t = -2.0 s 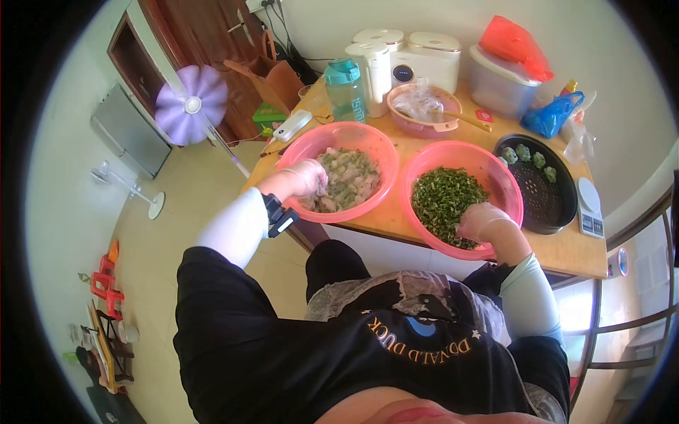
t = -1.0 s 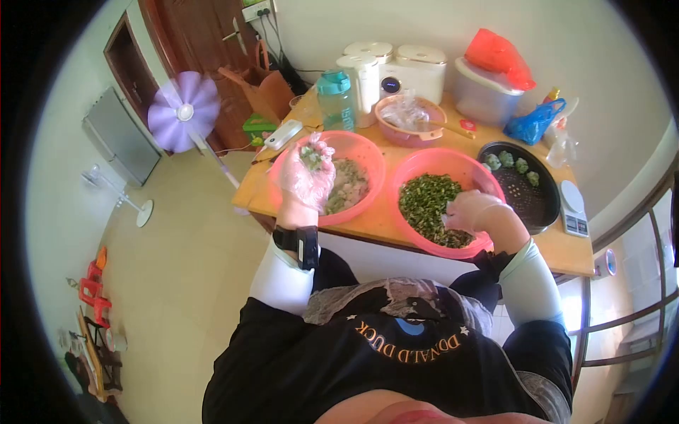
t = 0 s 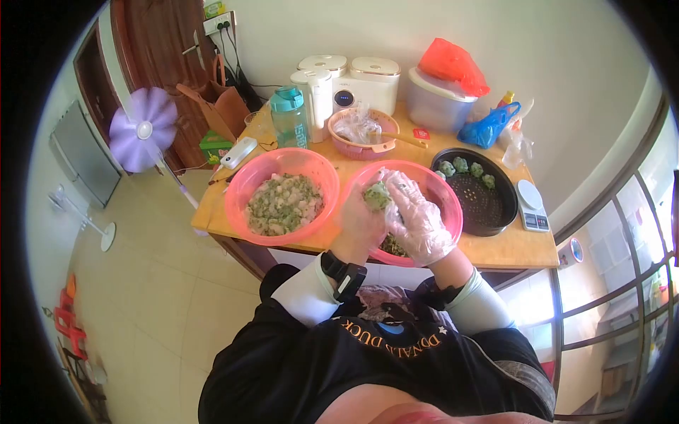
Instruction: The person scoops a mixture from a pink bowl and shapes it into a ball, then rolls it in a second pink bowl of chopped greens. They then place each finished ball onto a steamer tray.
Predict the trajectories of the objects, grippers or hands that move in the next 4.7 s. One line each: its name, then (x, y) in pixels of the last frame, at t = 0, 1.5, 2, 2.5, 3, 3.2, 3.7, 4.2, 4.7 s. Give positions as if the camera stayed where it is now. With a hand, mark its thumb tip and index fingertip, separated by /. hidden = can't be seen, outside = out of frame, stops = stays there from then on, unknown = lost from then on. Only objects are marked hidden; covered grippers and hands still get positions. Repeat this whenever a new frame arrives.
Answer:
green and white mixture ball: (376, 196) (375, 206) (366, 201) (368, 205) (368, 210) (368, 208) (358, 206) stops
left hand: (365, 177)/(390, 172) (337, 187)/(381, 175) (342, 179)/(376, 165) (346, 184)/(381, 170) (345, 187)/(381, 174) (344, 189)/(379, 174) stops
right hand: (383, 221)/(386, 183) (413, 146)/(394, 134) (381, 205)/(381, 204) (382, 207)/(379, 207) (390, 215)/(384, 214) (389, 210)/(381, 210) (370, 237)/(369, 195) (362, 260)/(363, 192) (366, 252)/(365, 183)

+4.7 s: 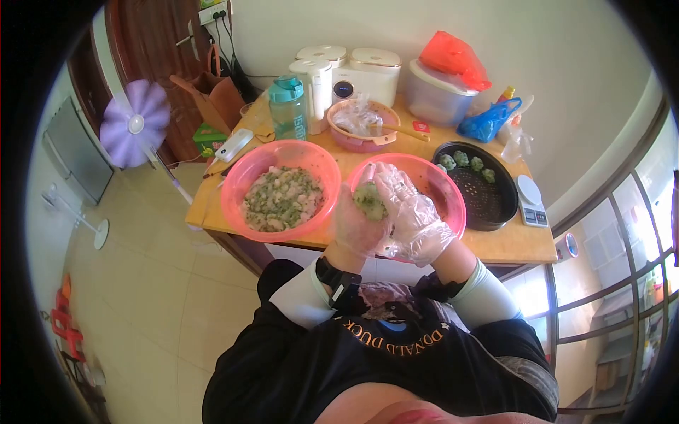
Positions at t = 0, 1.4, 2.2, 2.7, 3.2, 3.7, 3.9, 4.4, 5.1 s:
green and white mixture ball: (369, 200) (375, 199) (375, 198) (386, 197) (386, 197) (384, 195) (384, 197) (377, 196) (378, 194)
left hand: (345, 181)/(381, 168) (350, 182)/(379, 169) (374, 178)/(390, 169) stops
right hand: (372, 249)/(373, 177) (409, 213)/(402, 208) (389, 201)/(382, 195) (396, 191)/(392, 187) (397, 191)/(390, 188) (401, 185)/(393, 179) (398, 191)/(392, 188) (393, 200)/(388, 176) (391, 195)/(387, 196)

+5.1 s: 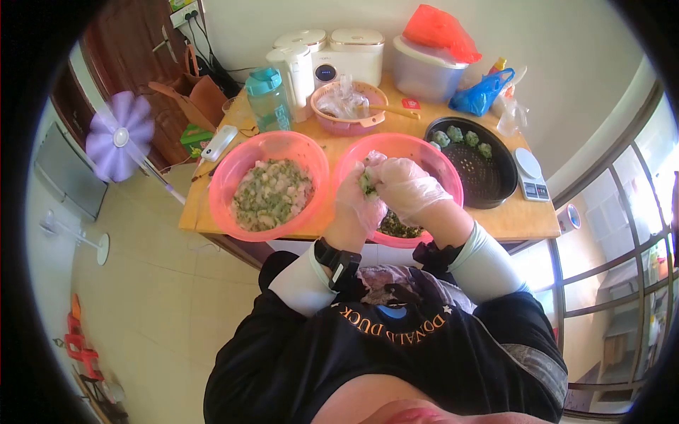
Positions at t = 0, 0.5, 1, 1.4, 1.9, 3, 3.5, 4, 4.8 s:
left hand: (360, 162)/(374, 156) (360, 160)/(377, 160) (346, 155)/(370, 160) (349, 156)/(372, 160) (363, 163)/(384, 158) (363, 161)/(381, 155) (368, 165)/(381, 162) (357, 161)/(377, 163) (354, 164)/(377, 157)
right hand: (380, 181)/(376, 182) (373, 196)/(368, 185) (375, 201)/(376, 193) (374, 192)/(371, 186) (369, 198)/(364, 168) (385, 204)/(380, 172) (382, 194)/(377, 186) (376, 203)/(358, 179) (371, 189)/(368, 171)

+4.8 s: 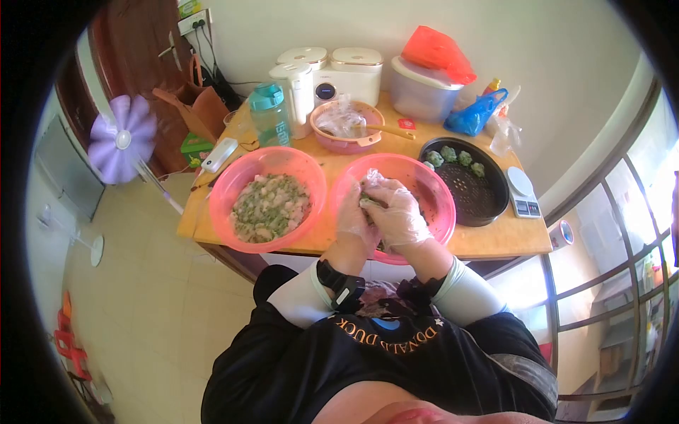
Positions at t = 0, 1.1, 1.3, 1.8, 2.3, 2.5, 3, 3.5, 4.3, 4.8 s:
left hand: (351, 181)/(373, 176) (380, 180)/(402, 181) (375, 184)/(394, 182) (363, 181)/(378, 176) (360, 182)/(373, 179) (355, 180)/(374, 177) (347, 181)/(368, 173) (367, 189)/(373, 187) (351, 185)/(367, 186) (349, 182)/(371, 178)
right hand: (366, 206)/(364, 189) (376, 205)/(370, 173) (377, 191)/(365, 170) (381, 217)/(372, 208) (386, 205)/(378, 185) (371, 233)/(365, 199) (387, 220)/(385, 201) (379, 209)/(378, 208) (374, 213)/(370, 206) (379, 209)/(371, 186)

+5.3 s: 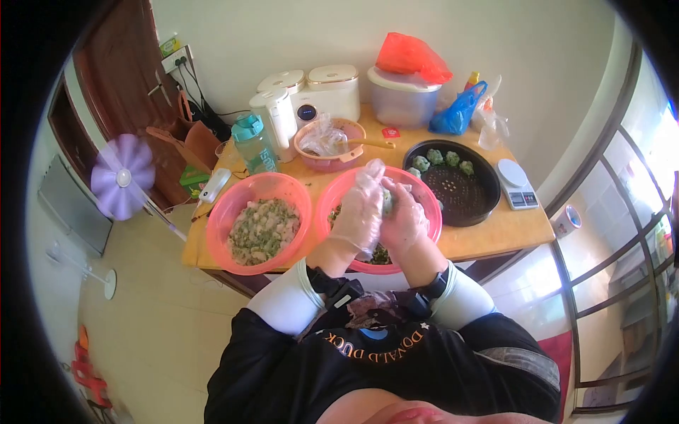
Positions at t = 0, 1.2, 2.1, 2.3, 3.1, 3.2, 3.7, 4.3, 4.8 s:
green and white mixture ball: (385, 200) (345, 193) (345, 210) (346, 211) (345, 204) (343, 207) (344, 204) (343, 208) (338, 205)
left hand: (371, 185)/(376, 168) (330, 174)/(341, 171) (350, 190)/(353, 180) (349, 197)/(350, 184) (332, 185)/(350, 184) (333, 185)/(351, 185) (317, 185)/(335, 185) (323, 186)/(342, 184) (319, 187)/(340, 188)
right hand: (387, 189)/(381, 182) (405, 167)/(378, 167) (353, 213)/(345, 200) (355, 218)/(346, 206) (354, 211)/(349, 201) (349, 215)/(342, 202) (364, 204)/(362, 198) (357, 208)/(352, 201) (347, 222)/(339, 209)

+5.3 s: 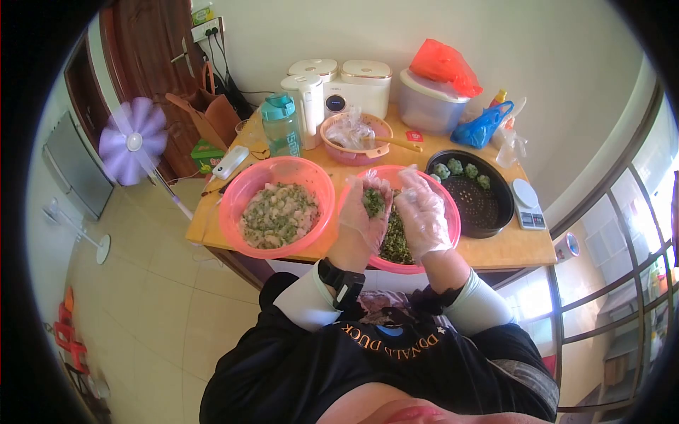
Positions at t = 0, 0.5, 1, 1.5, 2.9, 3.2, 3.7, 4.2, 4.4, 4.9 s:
green and white mixture ball: (372, 201) (404, 208) hidden hidden (416, 200) (414, 218) (405, 212) (397, 206) (395, 204) hidden
left hand: (357, 179)/(371, 182) (395, 210)/(405, 174) (416, 215)/(426, 203) (389, 198)/(392, 193) (422, 192)/(423, 173) (432, 226)/(435, 215) (420, 222)/(424, 215) (414, 204)/(416, 190) (390, 172)/(401, 160) (373, 198)/(395, 193)
right hand: (392, 202)/(388, 185) (420, 191)/(402, 189) (419, 196)/(398, 191) (403, 173)/(371, 186) (439, 184)/(412, 176) (454, 189)/(425, 186) (436, 178)/(399, 197) (421, 187)/(390, 185) (420, 187)/(394, 185) (365, 221)/(367, 215)

